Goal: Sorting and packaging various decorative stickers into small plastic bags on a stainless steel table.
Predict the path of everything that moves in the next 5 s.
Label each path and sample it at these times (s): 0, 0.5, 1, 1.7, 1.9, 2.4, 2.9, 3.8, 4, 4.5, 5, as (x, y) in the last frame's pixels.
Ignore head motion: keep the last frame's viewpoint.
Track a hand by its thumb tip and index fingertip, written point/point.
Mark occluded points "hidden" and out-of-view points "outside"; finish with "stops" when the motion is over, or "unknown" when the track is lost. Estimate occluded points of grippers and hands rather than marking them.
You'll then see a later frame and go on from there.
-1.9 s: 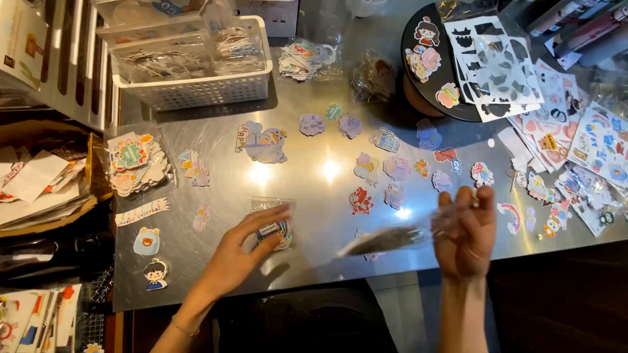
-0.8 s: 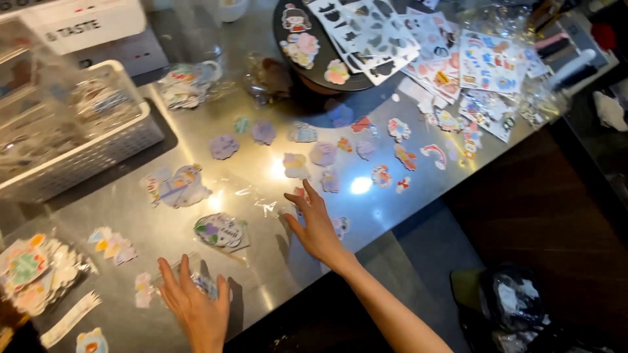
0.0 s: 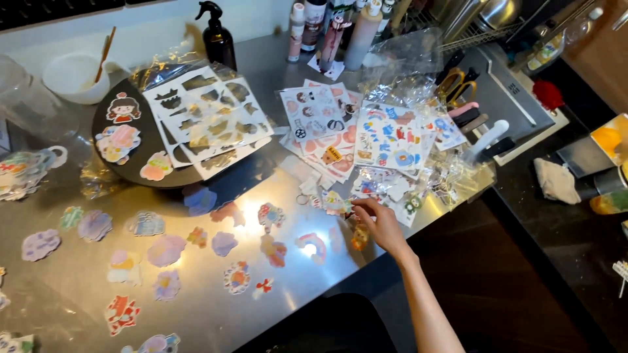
blue cartoon sticker sheet: (392, 138) (392, 138) (385, 130) (362, 113) stops
clear bag of white-backed cutouts: hidden (443, 166) (452, 165) (424, 176) (441, 174) (436, 153) (430, 160) stops
stack of red and white stickers: hidden hidden hidden hidden hidden hidden (373, 169) (305, 229) (262, 234) (236, 220) (255, 228)
long clear plastic bag: hidden hidden hidden hidden hidden hidden (373, 171) (305, 226) (261, 230) (236, 222) (235, 225)
right hand: (355, 209)/(349, 203) (407, 187)/(426, 186) (412, 157)/(422, 157) (445, 172)/(459, 167) (464, 176)/(478, 171) (449, 163)/(454, 162) (411, 173)/(403, 159) (323, 204)/(316, 201) (284, 210)/(274, 213) (243, 231)/(251, 199) (258, 236)/(262, 201)

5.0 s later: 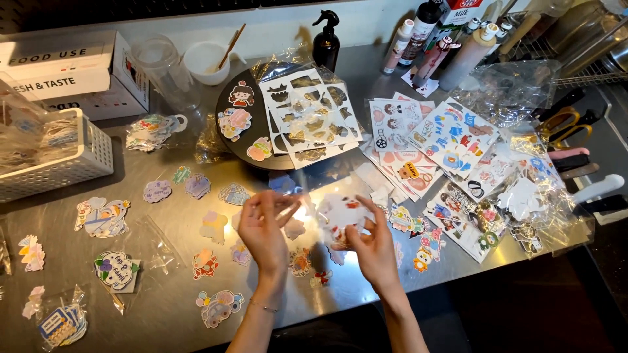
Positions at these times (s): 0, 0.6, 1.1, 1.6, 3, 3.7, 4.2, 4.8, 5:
stack of red and white stickers: (344, 220) (407, 211) (410, 204) (420, 202) outside outside hidden hidden hidden
long clear plastic bag: (329, 213) (383, 195) (397, 198) (417, 201) outside outside outside outside outside
left hand: (270, 195)/(273, 195) (322, 202)/(317, 196) (379, 192)/(372, 190) (400, 187)/(408, 184) outside outside outside outside outside
right hand: (347, 228)/(355, 197) (424, 219)/(425, 201) (428, 207)/(426, 190) (442, 211)/(442, 196) outside outside outside outside outside

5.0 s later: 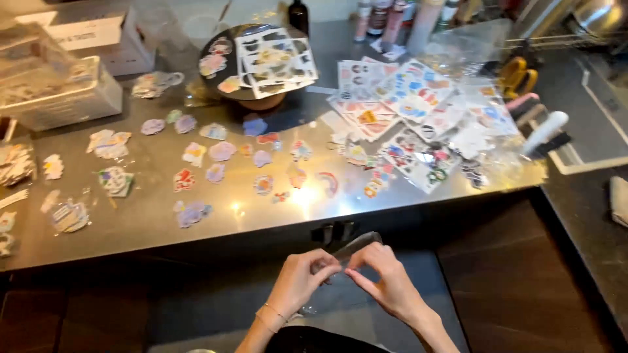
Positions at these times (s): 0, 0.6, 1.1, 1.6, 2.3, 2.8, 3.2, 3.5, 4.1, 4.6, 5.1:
long clear plastic bag: (353, 250) (208, 189) (140, 168) (84, 173) (133, 160) (163, 153) (158, 150) (162, 145) (199, 160) (177, 163) (171, 149)
purple car sticker stack: (192, 213) (192, 213) (192, 213) (186, 240) (163, 130) (188, 134) (193, 151) (199, 150) (210, 152) (175, 161) (170, 146)
left hand: (342, 269)/(337, 271) (194, 185)/(206, 184) (126, 163)/(131, 160) (63, 155)/(73, 158) (124, 117)/(161, 126) (149, 115)/(178, 125) (139, 120)/(151, 122) (150, 121)/(163, 125) (193, 151)/(205, 153) (172, 163)/(183, 164) (165, 134)/(179, 134)
right hand: (346, 273)/(352, 273) (216, 178)/(214, 186) (153, 150)/(143, 159) (196, 242)/(176, 232) (156, 124)/(153, 125) (184, 135)/(191, 121) (188, 146)/(192, 134) (193, 148)/(196, 135) (213, 155)/(219, 145) (174, 157)/(173, 144) (170, 153)/(173, 156)

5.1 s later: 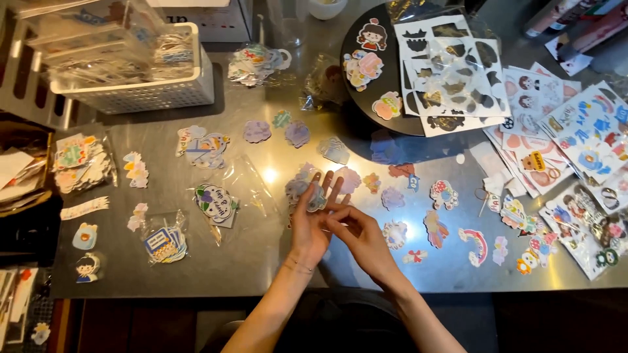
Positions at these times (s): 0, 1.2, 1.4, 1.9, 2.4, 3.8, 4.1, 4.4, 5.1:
long clear plastic bag: (316, 203) (283, 194) (275, 199) (274, 199) (279, 204) (286, 227) (291, 237) (288, 239) (323, 293)
purple car sticker stack: (307, 191) (274, 188) (263, 187) (259, 187) (263, 192) (266, 212) (269, 221) (267, 220) (311, 236)
pink shell sticker stack: (346, 179) (346, 179) (346, 179) (349, 185) (339, 185) (346, 260) (344, 263) (344, 265) (343, 231)
left hand: (313, 185)/(321, 176) (267, 176)/(284, 172) (257, 171)/(269, 171) (248, 175)/(262, 174) (251, 178)/(264, 176) (253, 199)/(265, 194) (257, 209)/(269, 203) (257, 208)/(270, 201) (305, 214)/(329, 208)
right hand: (328, 222)/(328, 223) (289, 210)/(278, 203) (281, 232)/(268, 212) (349, 189)/(343, 170) (352, 196)/(343, 171) (357, 274)/(350, 265) (347, 278)/(345, 253) (327, 301)/(332, 255) (350, 230)/(341, 227)

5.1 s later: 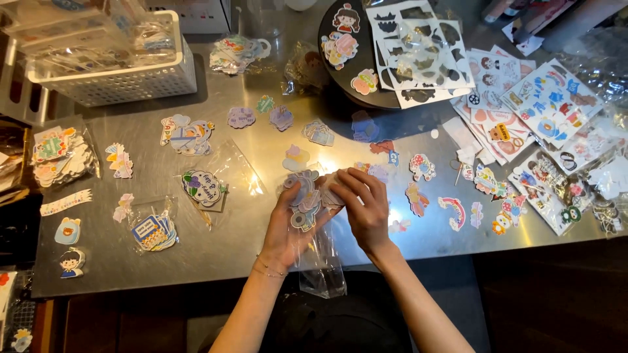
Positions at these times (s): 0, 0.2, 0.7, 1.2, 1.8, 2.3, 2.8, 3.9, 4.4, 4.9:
long clear plastic bag: (318, 253) (319, 237) (306, 196) (310, 188) (274, 193) (305, 197) (316, 211) (293, 242) (288, 235) (288, 235)
purple car sticker stack: (303, 199) (299, 188) (280, 167) (281, 166) (245, 171) (273, 173) (298, 175) (327, 193) (347, 179) (356, 170)
pink shell sticker stack: (333, 190) (330, 177) (360, 173) (360, 177) (334, 222) stops
left hand: (296, 179)/(318, 175) (295, 169)/(313, 166) (278, 153)/(290, 148) (282, 158)/(282, 145) (234, 160)/(241, 154) (266, 163)/(274, 148) (289, 175)/(320, 168) (263, 219)/(250, 208) (307, 170)/(281, 153) (298, 168)/(281, 160)
right hand: (339, 190)/(331, 188) (341, 196)/(323, 176) (359, 171)/(362, 151) (356, 178)/(375, 160) (333, 227)/(336, 195) (308, 189)/(304, 176) (308, 185)/(303, 183) (338, 197)/(336, 191) (350, 182)/(351, 172) (356, 171)/(358, 162)

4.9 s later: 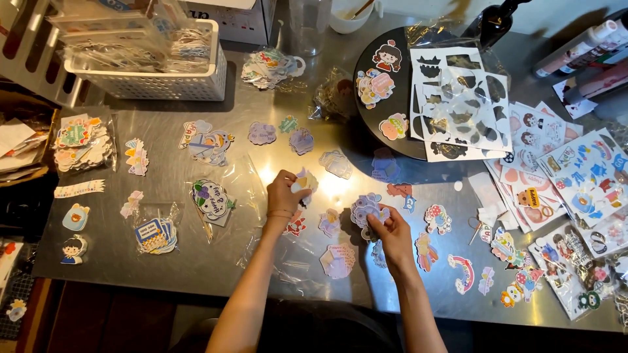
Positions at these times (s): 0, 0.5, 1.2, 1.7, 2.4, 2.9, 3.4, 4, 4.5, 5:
purple car sticker stack: (368, 213) (360, 206) (332, 215) (350, 229) (332, 197) (354, 212) (346, 214) (337, 204) (265, 216) (191, 246)
yellow and purple balloon stickers: (304, 183) (288, 179) (295, 187) (309, 184) (307, 180) (300, 191) hidden hidden hidden hidden
left hand: (310, 193)/(294, 182) (291, 180)/(287, 178) (296, 185)/(291, 174) (314, 204)/(312, 167) (312, 187)/(309, 171) (314, 206)/(299, 178) (311, 199)/(308, 189) (317, 201)/(310, 175) (240, 200)/(256, 199) (150, 211)/(160, 202)
right hand: (368, 214)/(371, 204) (360, 208)/(359, 194) (328, 219)/(344, 208) (348, 233)/(364, 223) (334, 200)/(333, 192) (355, 214)/(369, 198) (346, 218)/(352, 203) (336, 204)/(343, 191) (268, 216)/(271, 202) (188, 245)/(192, 239)

